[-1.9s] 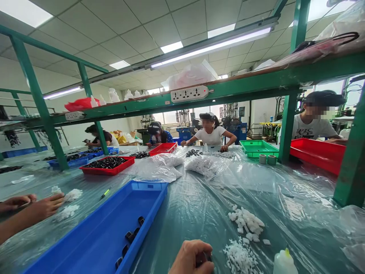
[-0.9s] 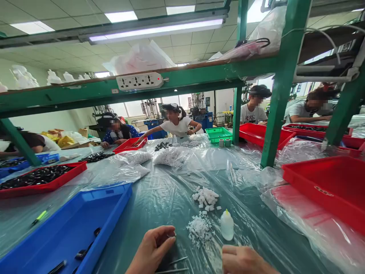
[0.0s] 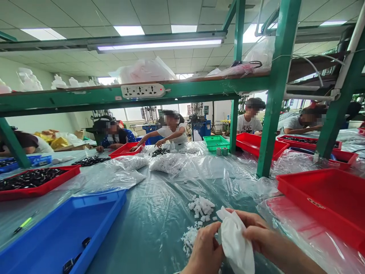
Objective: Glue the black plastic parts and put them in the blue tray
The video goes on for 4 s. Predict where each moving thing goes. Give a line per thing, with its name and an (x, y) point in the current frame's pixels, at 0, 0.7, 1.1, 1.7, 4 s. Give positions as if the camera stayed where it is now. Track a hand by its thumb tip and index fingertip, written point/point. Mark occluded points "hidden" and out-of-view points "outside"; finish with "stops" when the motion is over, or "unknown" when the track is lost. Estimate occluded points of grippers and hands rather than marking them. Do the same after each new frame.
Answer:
small white glue bottle with yellow nozzle: hidden hidden (220, 237) (226, 235) (227, 242)
white tissue: (236, 241) (230, 244) (234, 246) (244, 234) outside
left hand: (224, 244)/(229, 236) (227, 238)/(229, 244) (226, 239)/(227, 242) (227, 247)/(228, 233) (209, 268)/(206, 236)
right hand: (236, 229)/(224, 218) (222, 226)/(224, 237) (227, 227)/(228, 233) (237, 213)/(238, 219) outside

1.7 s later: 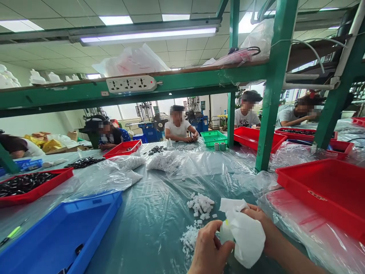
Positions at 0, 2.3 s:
white tissue: (245, 232) outside
left hand: (227, 245)/(228, 231) (209, 269)/(206, 235)
right hand: (237, 211)/(239, 217) outside

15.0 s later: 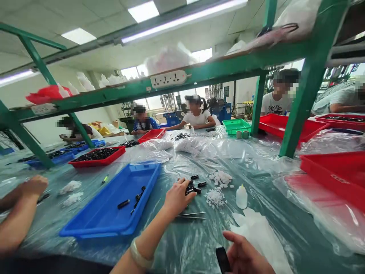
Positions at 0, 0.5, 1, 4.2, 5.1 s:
small white glue bottle with yellow nozzle: (241, 197) (241, 197) (241, 197) (255, 205) (252, 199)
black plastic part: hidden (244, 232) (216, 186) (225, 211) (224, 204)
bunch of black plastic parts: (191, 188) (184, 192) stops
left hand: (197, 192)/(195, 182) (252, 242)/(251, 238) (223, 187)/(221, 192) (230, 216)/(229, 216) (229, 206)/(228, 209)

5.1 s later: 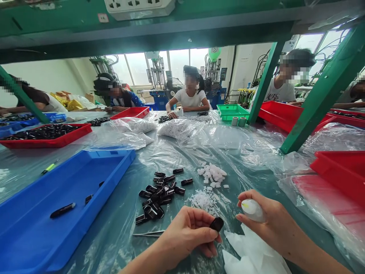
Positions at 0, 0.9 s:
black plastic part: (216, 225) (222, 235)
left hand: (224, 233)/(221, 231) (227, 250)/(231, 245)
right hand: (240, 212)/(240, 204) (267, 206)/(243, 199)

